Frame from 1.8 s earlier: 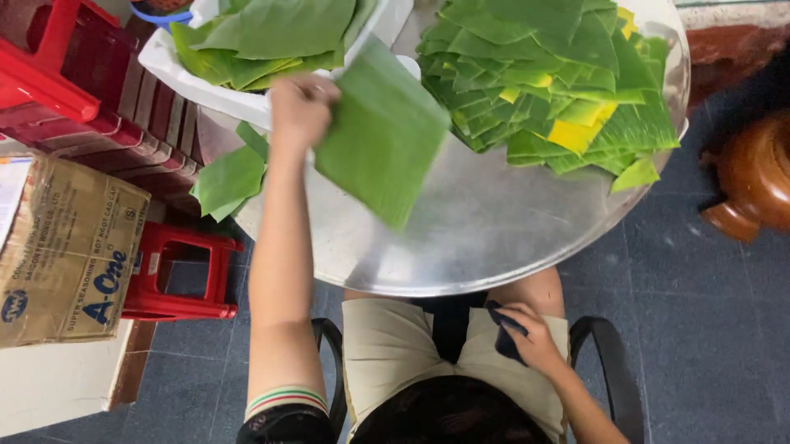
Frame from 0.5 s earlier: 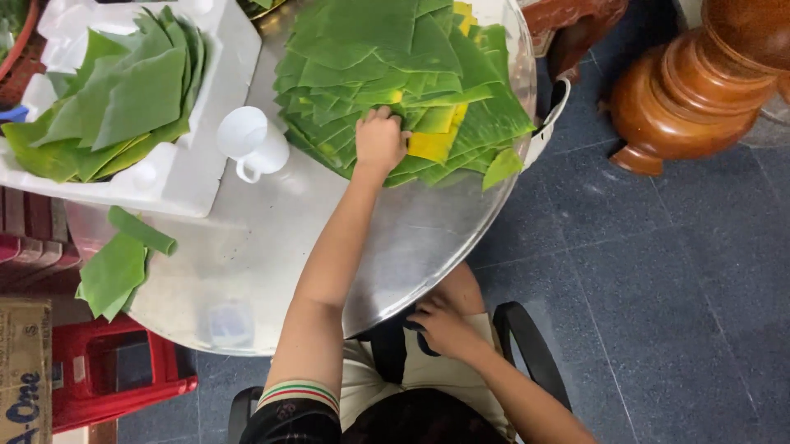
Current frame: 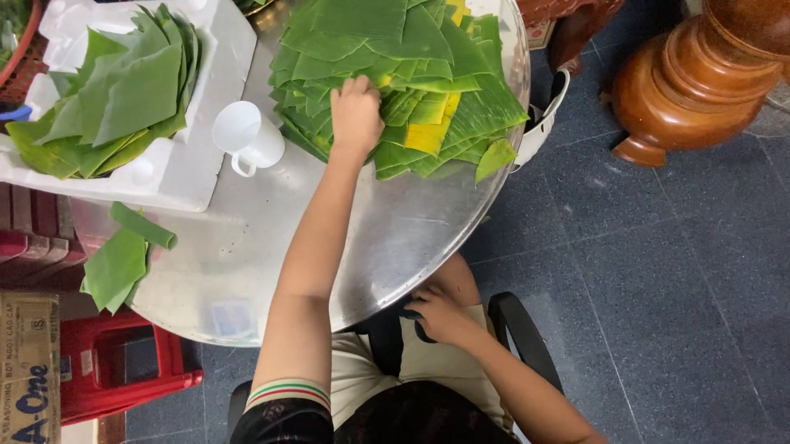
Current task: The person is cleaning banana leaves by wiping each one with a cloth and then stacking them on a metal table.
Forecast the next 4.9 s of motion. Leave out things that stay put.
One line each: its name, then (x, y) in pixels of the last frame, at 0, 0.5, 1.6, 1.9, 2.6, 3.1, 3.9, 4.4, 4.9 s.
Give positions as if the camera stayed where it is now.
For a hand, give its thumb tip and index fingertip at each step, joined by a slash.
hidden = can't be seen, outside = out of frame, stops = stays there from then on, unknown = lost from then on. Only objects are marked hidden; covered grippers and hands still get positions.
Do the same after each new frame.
dark blue cloth: (420, 323) (423, 327) (312, 351) (288, 294) (304, 248) (267, 284) (366, 237) (323, 292) (406, 231)
ribbed green banana leaf piece: hidden (355, 32) (294, 270) (315, 257) (310, 259) (311, 258) (313, 258) (316, 252) (313, 251)
left hand: (371, 109)/(374, 108) (341, 95)/(348, 95) (280, 335)/(236, 306) (292, 331)/(237, 300) (291, 331)/(239, 299) (285, 330)/(238, 292) (290, 333)/(276, 295) (291, 349)/(278, 297) (282, 315)/(291, 303)
right hand: (420, 317)/(406, 310) (423, 319)/(407, 308) (311, 347)/(290, 344) (289, 293)/(269, 295) (300, 262)/(305, 265) (280, 310)/(262, 285) (367, 240)/(350, 220) (328, 295)/(310, 287) (404, 207)/(402, 199)

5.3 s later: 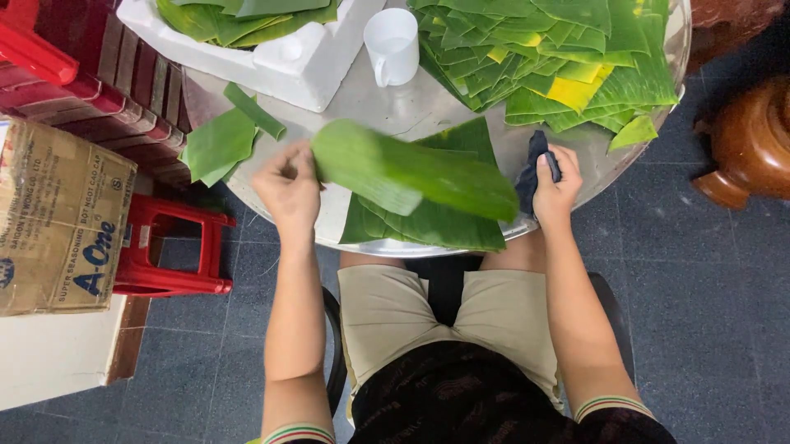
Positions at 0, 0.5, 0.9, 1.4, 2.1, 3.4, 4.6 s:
dark blue cloth: (533, 173) (540, 188) (526, 203) (409, 172) (404, 159) (389, 171) (412, 187)
ribbed green banana leaf piece: (413, 173) (437, 199) (432, 194) (426, 180) (433, 182) (436, 181) (417, 178)
left hand: (309, 158)/(312, 148) (398, 244)/(394, 236) (413, 246)/(390, 178) (397, 208)/(371, 165) (396, 212)/(371, 166) (380, 188)/(372, 160) (368, 163)/(368, 153)
right hand: (546, 154)/(543, 146) (557, 165)/(557, 156) (550, 168)/(526, 172) (406, 174)/(408, 142) (394, 155)/(391, 149) (379, 162)/(379, 156) (387, 171)/(384, 167)

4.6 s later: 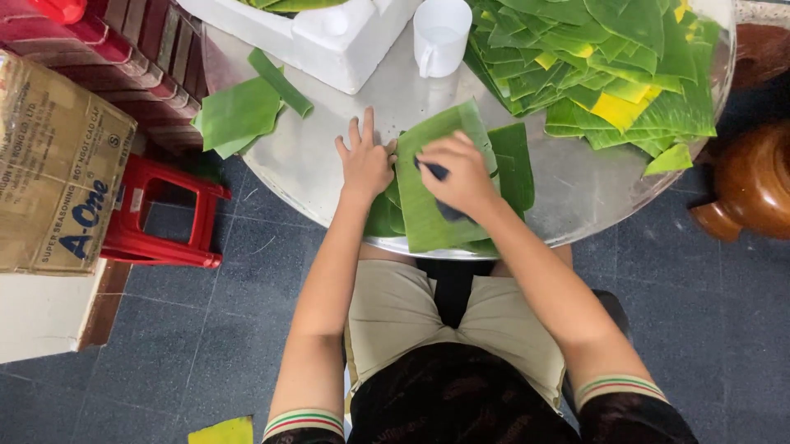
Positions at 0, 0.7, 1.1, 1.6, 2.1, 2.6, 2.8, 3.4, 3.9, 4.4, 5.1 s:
dark blue cloth: (442, 189) (430, 264) (411, 159) (433, 185) (431, 217) (449, 227) (508, 218) (535, 206) (502, 176) (446, 126) (657, 112)
ribbed green banana leaf piece: (447, 179) (449, 179) (449, 179) (446, 172) (446, 173) (447, 172) (443, 173) (447, 180) (449, 178) (446, 184) (450, 121)
left hand: (395, 157)/(395, 146) (408, 166)/(396, 144) (403, 192)/(403, 134) (412, 200)/(405, 156) (414, 219)/(400, 157) (415, 224)/(399, 157) (415, 224)/(398, 156) (428, 240)/(405, 177) (436, 252)/(403, 193) (433, 248)/(402, 190) (375, 150)/(382, 148)
right hand: (419, 168)/(416, 165) (418, 267)/(424, 271) (405, 173)/(403, 153) (422, 177)/(424, 161) (424, 221)/(414, 200) (441, 228)/(434, 213) (492, 218)/(489, 201) (513, 212)/(510, 196) (485, 188)/(478, 177) (432, 120)/(427, 110) (704, 83)/(705, 65)

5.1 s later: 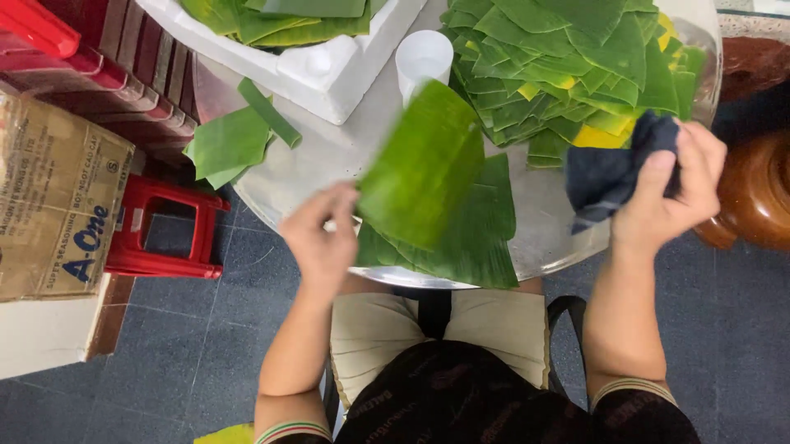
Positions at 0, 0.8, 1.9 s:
dark blue cloth: (614, 173) (465, 205) (563, 233)
ribbed green banana leaf piece: (423, 166) (405, 191) (246, 115)
left hand: (351, 196)/(358, 192) (332, 197)/(333, 196) (174, 153)/(177, 147)
right hand: (654, 151)/(658, 130) (459, 196)/(455, 186) (571, 243)/(560, 205)

